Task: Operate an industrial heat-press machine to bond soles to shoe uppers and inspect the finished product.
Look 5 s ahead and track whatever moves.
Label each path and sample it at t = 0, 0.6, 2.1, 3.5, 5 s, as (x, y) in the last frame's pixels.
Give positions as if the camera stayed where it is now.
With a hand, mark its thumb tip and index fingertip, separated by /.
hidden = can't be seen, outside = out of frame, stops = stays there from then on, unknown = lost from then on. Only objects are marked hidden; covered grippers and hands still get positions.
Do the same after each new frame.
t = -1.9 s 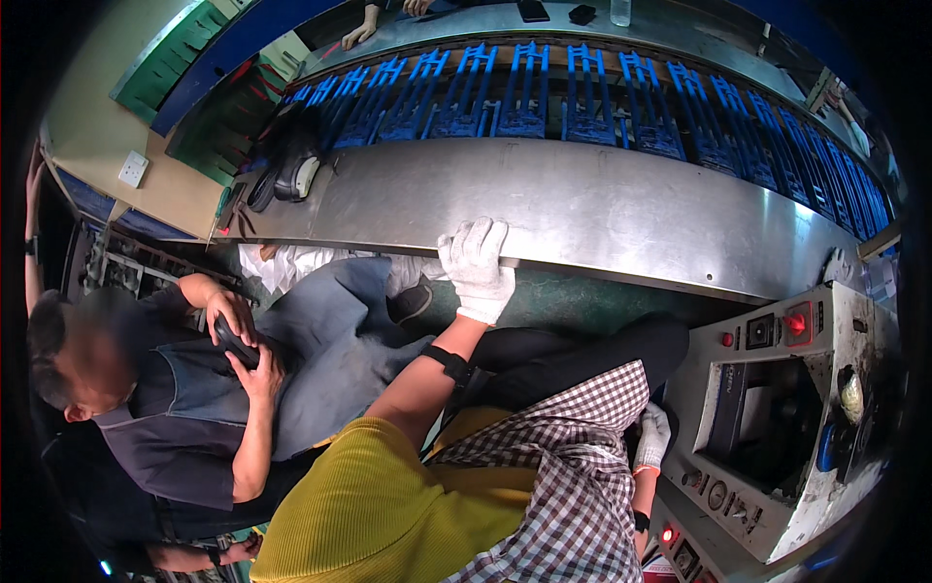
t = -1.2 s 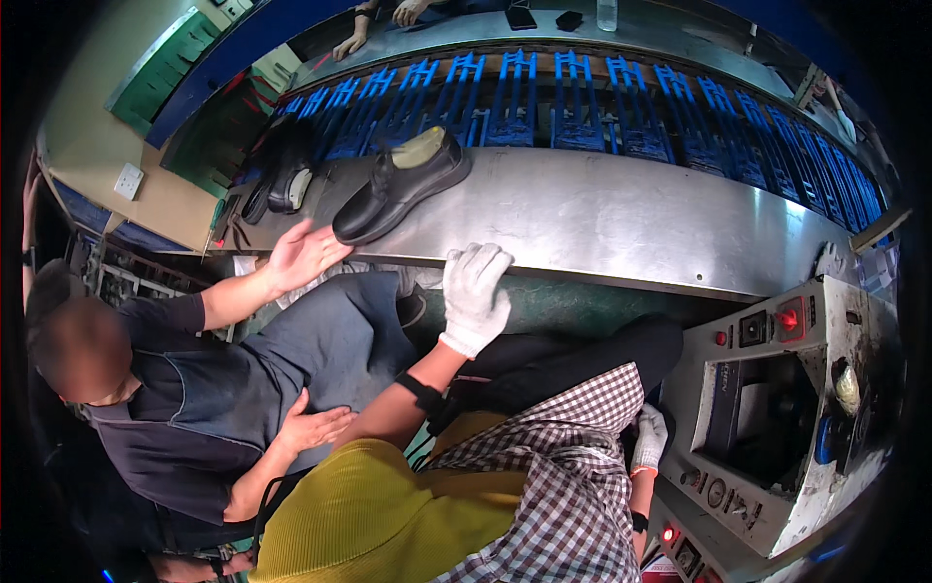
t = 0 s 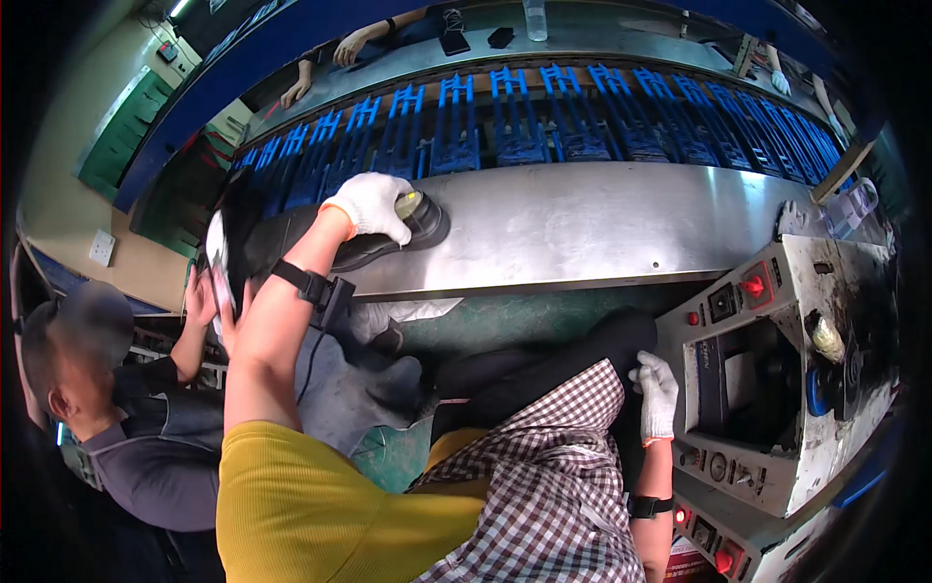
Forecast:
black leather shoe: (371, 233) (393, 260) (682, 341) (873, 370) (896, 330)
left hand: (400, 240)/(405, 201) (346, 276)/(373, 291) (606, 435)/(634, 318) (833, 340)/(838, 327) unknown
right hand: (644, 367)/(640, 355) (553, 339)/(543, 327) (702, 379)/(655, 326) (873, 429)/(876, 378) (864, 371)/(888, 360)

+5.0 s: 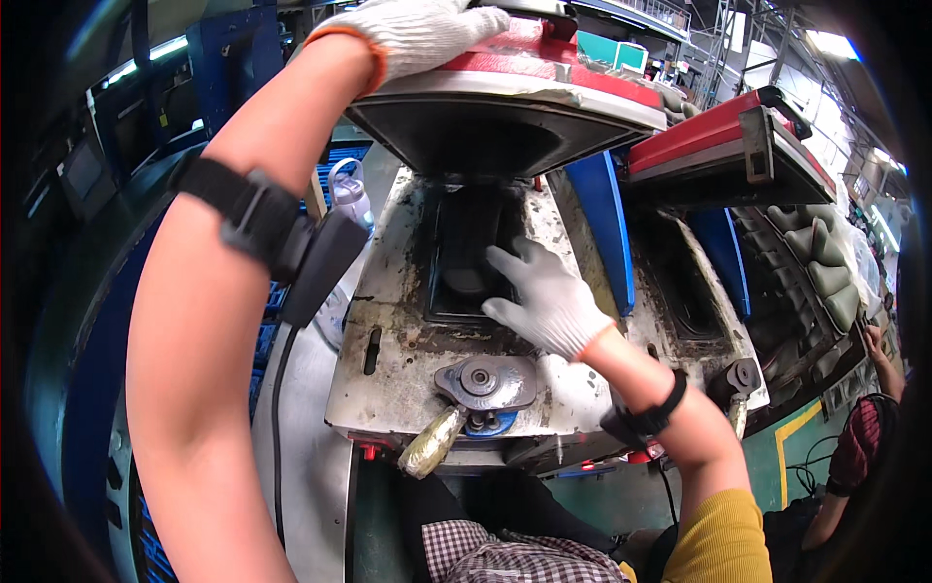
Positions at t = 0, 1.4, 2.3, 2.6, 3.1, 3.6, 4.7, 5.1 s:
black leather shoe: (469, 245) hidden (468, 287) (471, 282) (465, 283) (465, 291) hidden hidden
red press lid with black handle: (502, 99) (488, 241) (487, 174) (487, 175) (483, 181) (483, 194) (481, 243) (489, 257)
left hand: (493, 11)/outside (533, 275)/(506, 250) (538, 121)/(507, 97) (542, 120)/(515, 107) (534, 122)/(507, 106) (545, 145)/(499, 120) (494, 276)/(466, 258) (481, 304)/(466, 305)
right hand: (493, 307)/(497, 252) (468, 418)/(468, 410) (473, 412)/(472, 400) (475, 411)/(475, 399) (471, 411)/(471, 400) (468, 411)/(467, 401) (415, 455)/(418, 443) (478, 441)/(407, 421)

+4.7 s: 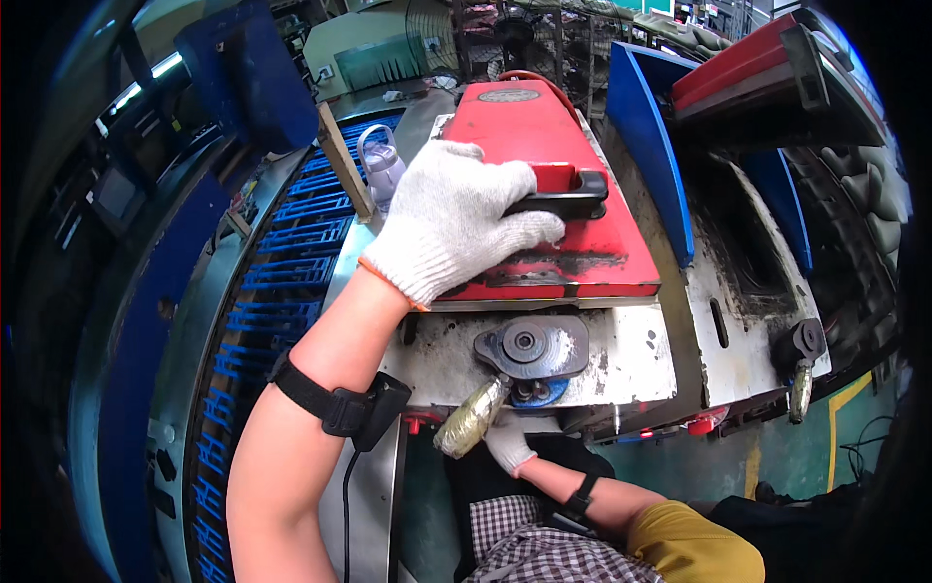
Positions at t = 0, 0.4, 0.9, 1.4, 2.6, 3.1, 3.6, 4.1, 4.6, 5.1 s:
red press lid with black handle: (527, 189) (542, 209) (559, 202) (531, 212) (511, 232) stops
metal latch lever with tape-wrapped handle: (499, 385) (501, 382) (571, 365) (580, 324) (561, 327) stops
left hand: (543, 225)/(510, 206) (532, 258)/(516, 259) (531, 245)/(516, 248) (568, 254)/(544, 236) (377, 487)/(341, 480) (377, 487)/(342, 482) (384, 487)/(343, 481) stops
right hand: (470, 423)/(475, 410) (530, 413)/(453, 392) (662, 404)/(669, 364) (596, 348)/(587, 324) (579, 353)/(569, 319) (581, 351)/(572, 319) unknown

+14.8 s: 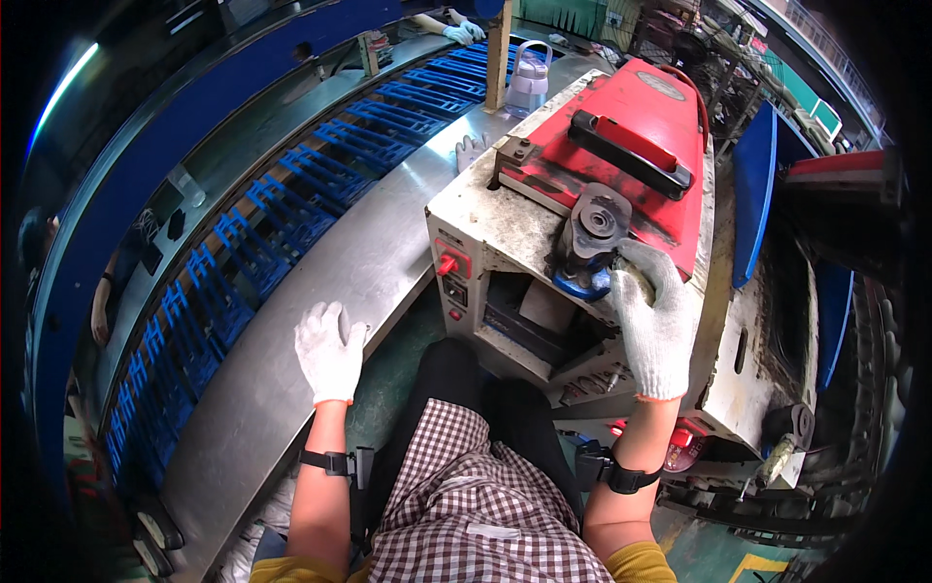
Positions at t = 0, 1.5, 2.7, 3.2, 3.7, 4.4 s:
right hand: (616, 278)/(623, 249) (657, 243)/(655, 221) stops

